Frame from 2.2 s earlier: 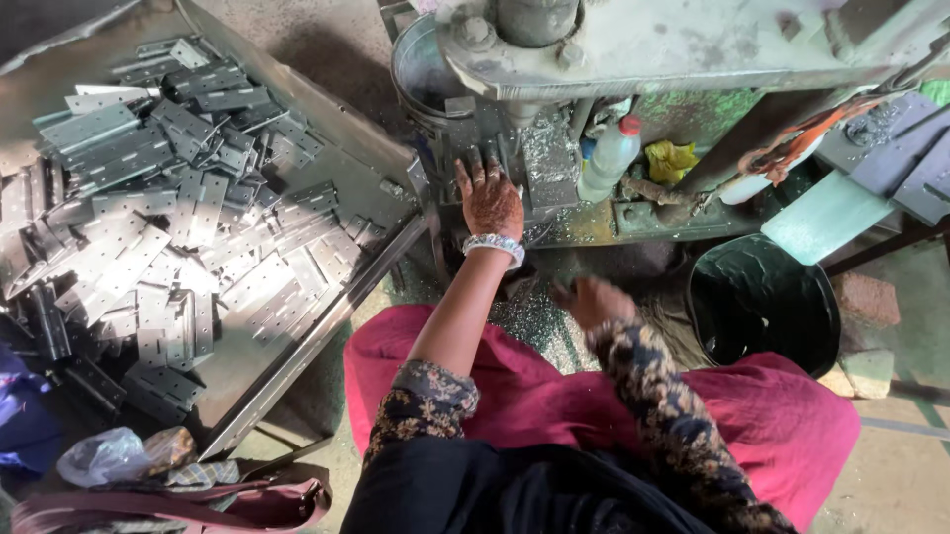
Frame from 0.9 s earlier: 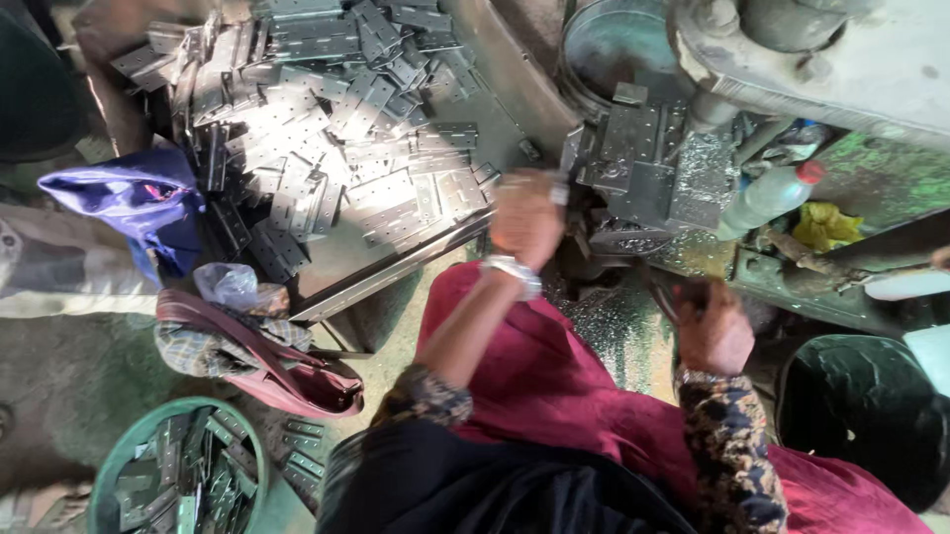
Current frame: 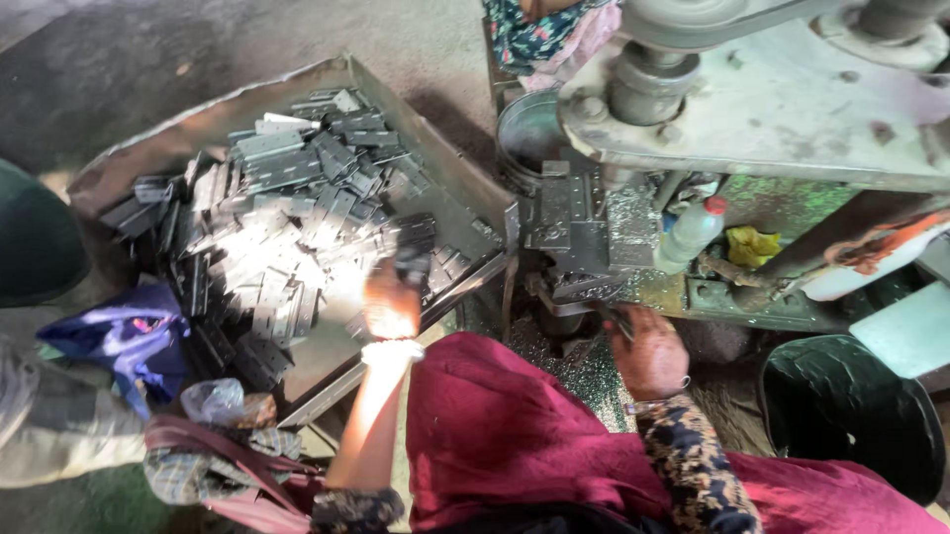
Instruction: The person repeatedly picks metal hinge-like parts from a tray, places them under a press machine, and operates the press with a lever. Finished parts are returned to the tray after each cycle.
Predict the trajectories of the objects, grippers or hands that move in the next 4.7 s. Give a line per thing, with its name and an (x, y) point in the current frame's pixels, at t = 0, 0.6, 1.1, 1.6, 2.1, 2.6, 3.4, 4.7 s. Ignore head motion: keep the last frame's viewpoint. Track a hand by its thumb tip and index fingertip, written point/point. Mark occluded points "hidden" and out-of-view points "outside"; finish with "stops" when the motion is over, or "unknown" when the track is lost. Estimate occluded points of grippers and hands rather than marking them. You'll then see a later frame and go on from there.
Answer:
metal press lever handle: (604, 313) (745, 358) (745, 358) (641, 323) (619, 355) (615, 360) (613, 349) (619, 327)
steel hinge: (411, 245) (589, 330) (596, 320) (578, 264) (575, 239) (575, 235) (575, 214) (577, 253)
left hand: (417, 268)/(403, 263) (588, 343)/(592, 330) (570, 339)/(595, 307) (599, 295)/(582, 266) (588, 271)/(574, 247) (585, 270)/(574, 256) (580, 242)/(574, 226) (595, 277)/(580, 265)
right hand: (607, 323)/(623, 307) (601, 368)/(601, 343) (615, 353)/(618, 326) (644, 338)/(651, 345) (618, 385)/(640, 393) (610, 379)/(634, 393) (608, 376)/(635, 388) (610, 349)/(637, 339)

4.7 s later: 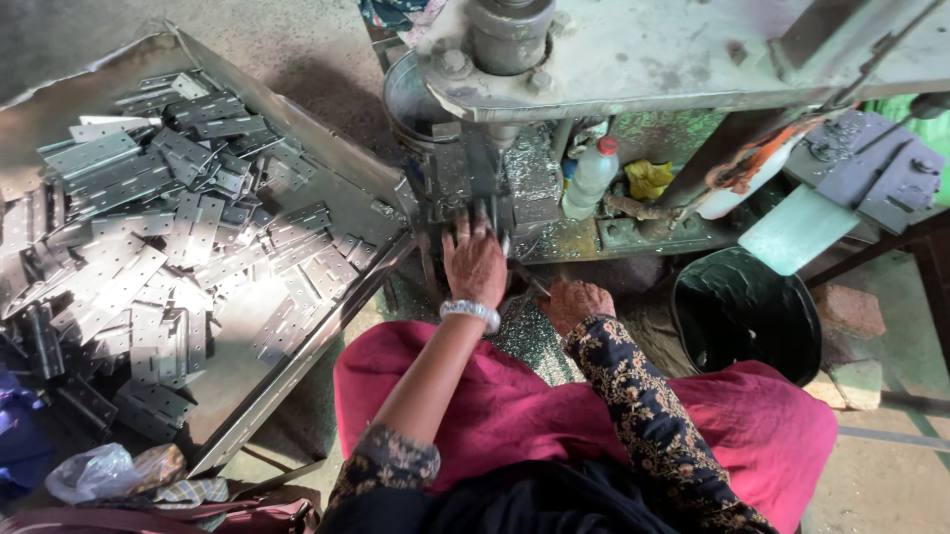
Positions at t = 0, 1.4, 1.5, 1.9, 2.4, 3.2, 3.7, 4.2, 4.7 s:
metal press lever handle: (533, 282) (538, 305) (536, 291) (542, 300) (532, 283) (537, 287) (530, 283) (536, 302) (536, 285)
steel hinge: (487, 212) (479, 174) (477, 166) (473, 179) hidden hidden hidden hidden hidden
steel hinge: hidden hidden hidden hidden (309, 267) (405, 241) (487, 210) (483, 193) (482, 172)
left hand: (508, 233)/(492, 223) (493, 207)/(483, 189) (494, 203)/(485, 179) (492, 208)/(485, 190) (345, 272)/(279, 265) (376, 241)/(369, 238) (500, 233)/(484, 208) (499, 212)/(484, 195) (490, 207)/(481, 190)
right hand: (535, 301)/(559, 285) (540, 326)/(562, 328) (540, 312)/(562, 311) (542, 324)/(564, 320) (535, 293)/(558, 277) (540, 304)/(565, 292) (530, 300)/(557, 288) (536, 314)/(558, 318) (542, 304)/(568, 311)

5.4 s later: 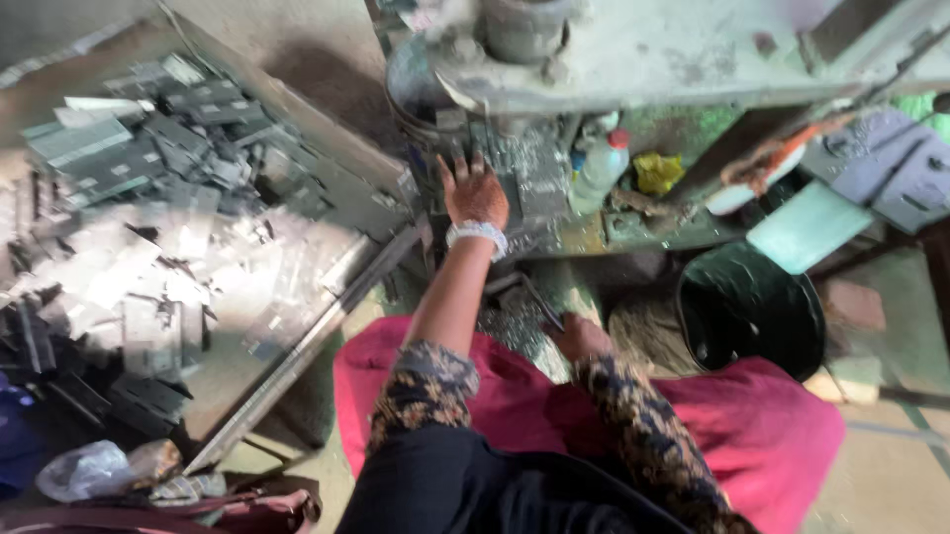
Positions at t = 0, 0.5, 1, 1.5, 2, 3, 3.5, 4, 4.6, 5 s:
metal press lever handle: (543, 306) (536, 275) (538, 274) (537, 284) (539, 284) (538, 274) (535, 280) (536, 287) (532, 278) (541, 295)
steel hinge: (484, 157) (511, 183) (494, 199) (487, 181) (486, 165) hidden hidden hidden hidden hidden
steel hinge: hidden hidden hidden hidden hidden hidden (324, 246) (492, 196) (491, 188) (490, 181)
left hand: (494, 185)/(486, 165) (507, 209)/(519, 182) (515, 213)/(494, 185) (505, 201)/(491, 184) (499, 190)/(488, 176) (329, 265)/(297, 260) (343, 257)/(333, 246) (505, 223)/(485, 210) (505, 214)/(490, 197) (503, 209)/(493, 195)
right hand: (540, 329)/(562, 329) (556, 279)/(565, 260) (532, 280)/(562, 266) (546, 303)/(571, 302) (544, 308)/(567, 321) (552, 268)/(566, 261) (550, 276)/(560, 269) (547, 294)/(567, 287) (537, 284)/(561, 267) (543, 309)/(566, 308)

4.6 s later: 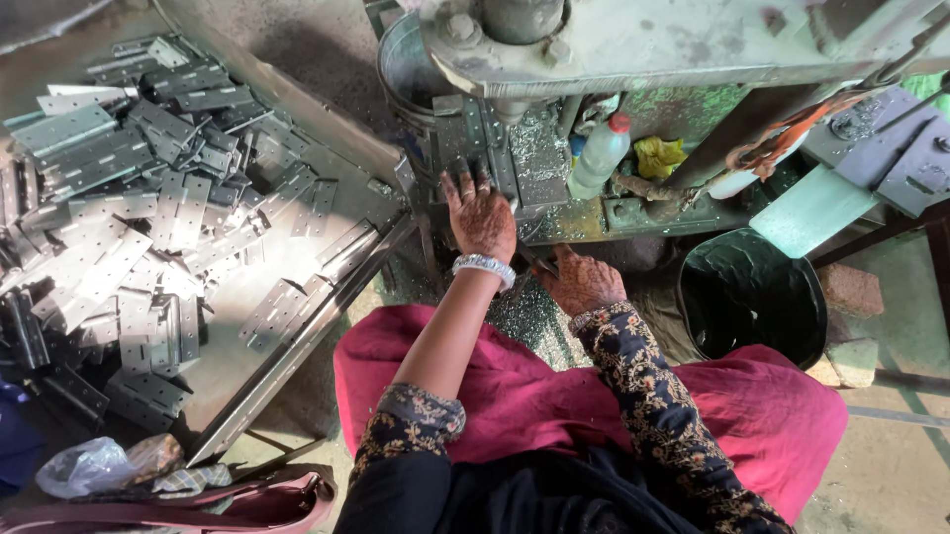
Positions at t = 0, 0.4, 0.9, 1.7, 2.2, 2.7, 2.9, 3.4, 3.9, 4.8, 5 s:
metal press lever handle: (534, 267) (543, 284) (539, 269) (544, 282) (551, 264) (541, 260) (539, 285) (543, 290) (543, 272) (549, 280) (549, 271)
steel hinge: (491, 175) (490, 168) (488, 151) (479, 147) (495, 147) (494, 166) (493, 171) (492, 171) (485, 147) hidden hidden
steel hinge: hidden hidden hidden hidden hidden hidden hidden hidden hidden (357, 200) (329, 193)
left hand: (506, 201)/(490, 185) (504, 197)/(493, 182) (494, 182)/(487, 168) (497, 174)/(488, 162) (526, 181)/(520, 179) (515, 194)/(496, 179) (507, 191)/(491, 170) (507, 204)/(498, 190) (502, 184)/(491, 166) (367, 212)/(351, 186) (343, 232)/(331, 212)
right hand: (539, 273)/(563, 255) (545, 298)/(567, 296) (545, 289)/(569, 288) (545, 293)/(568, 284) (559, 259)/(576, 248) (541, 264)/(570, 251) (543, 308)/(569, 310) (538, 297)/(562, 301) (545, 290)/(576, 300) (549, 297)/(574, 296) (549, 290)/(574, 289)

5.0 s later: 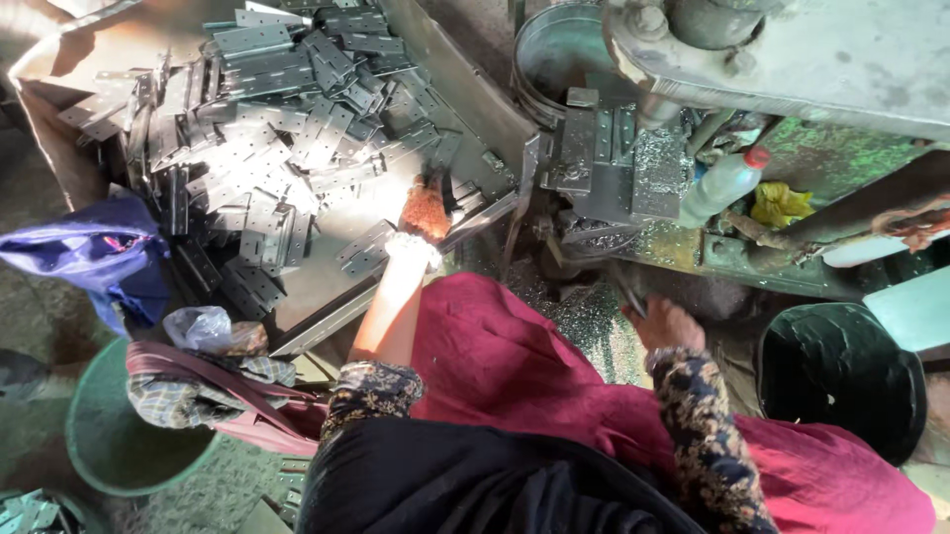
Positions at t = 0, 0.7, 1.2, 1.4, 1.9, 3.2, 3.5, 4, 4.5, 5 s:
metal press lever handle: (628, 292) (626, 269) (629, 276) (631, 284) (622, 303) (623, 289) (621, 304) (628, 295) (647, 275) (637, 277)
steel hinge: (469, 199) (465, 198) (599, 181) (606, 196) (607, 184) (605, 156) (606, 153) (607, 150) (625, 153) (610, 176)
left hand: (444, 200)/(438, 178) (451, 207)/(453, 188) (591, 189)/(589, 178) (616, 229)/(602, 204) (611, 212)/(602, 205) (607, 188)/(607, 166) (611, 191)/(608, 167) (615, 181)/(609, 159) (651, 192)/(647, 188) (617, 215)/(608, 205)
right hand: (623, 310)/(648, 317) (631, 281)/(659, 280) (629, 290)/(659, 278) (622, 297)/(656, 285) (618, 320)/(642, 324) (620, 310)/(644, 321) (613, 322)/(640, 325) (621, 311)/(651, 313) (642, 279)/(663, 279) (632, 277)/(657, 273)

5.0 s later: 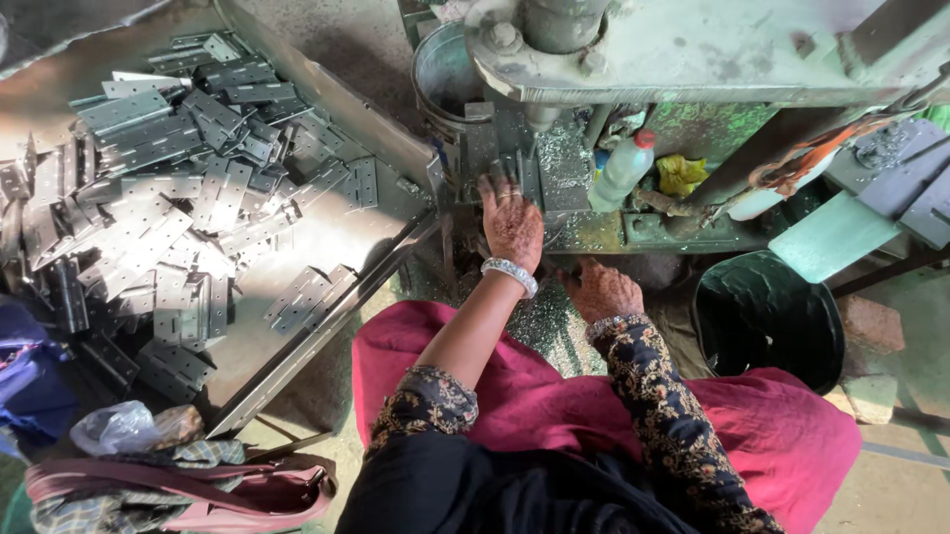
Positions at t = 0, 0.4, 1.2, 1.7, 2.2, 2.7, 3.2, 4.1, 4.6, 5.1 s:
metal press lever handle: (561, 271) (558, 297) (560, 297) (561, 296) (561, 276) (558, 275) (566, 282) (565, 287) (563, 273) (560, 293)
steel hinge: (517, 181) (516, 178) (513, 158) (511, 148) hidden hidden hidden hidden hidden hidden
steel hinge: (297, 298) (297, 298) (297, 298) (297, 298) (296, 278) (296, 260) (484, 184) (515, 179) (517, 167) (515, 151)
left hand: (530, 217)/(521, 209) (525, 215)/(522, 191) (520, 182)/(509, 158) (528, 172)/(517, 154) (306, 285)/(282, 268) (312, 271)/(287, 270) (496, 208)/(503, 180) (530, 206)/(514, 184) (528, 195)/(519, 179) (521, 183)/(512, 167)
right hand: (556, 273)/(580, 263) (557, 315)/(579, 317) (558, 309)/(584, 316) (556, 319)/(580, 320) (575, 273)/(590, 257) (566, 284)/(586, 280) (566, 288)/(588, 278) (561, 296)/(588, 297) (566, 300)/(601, 306) (558, 299)/(587, 309)

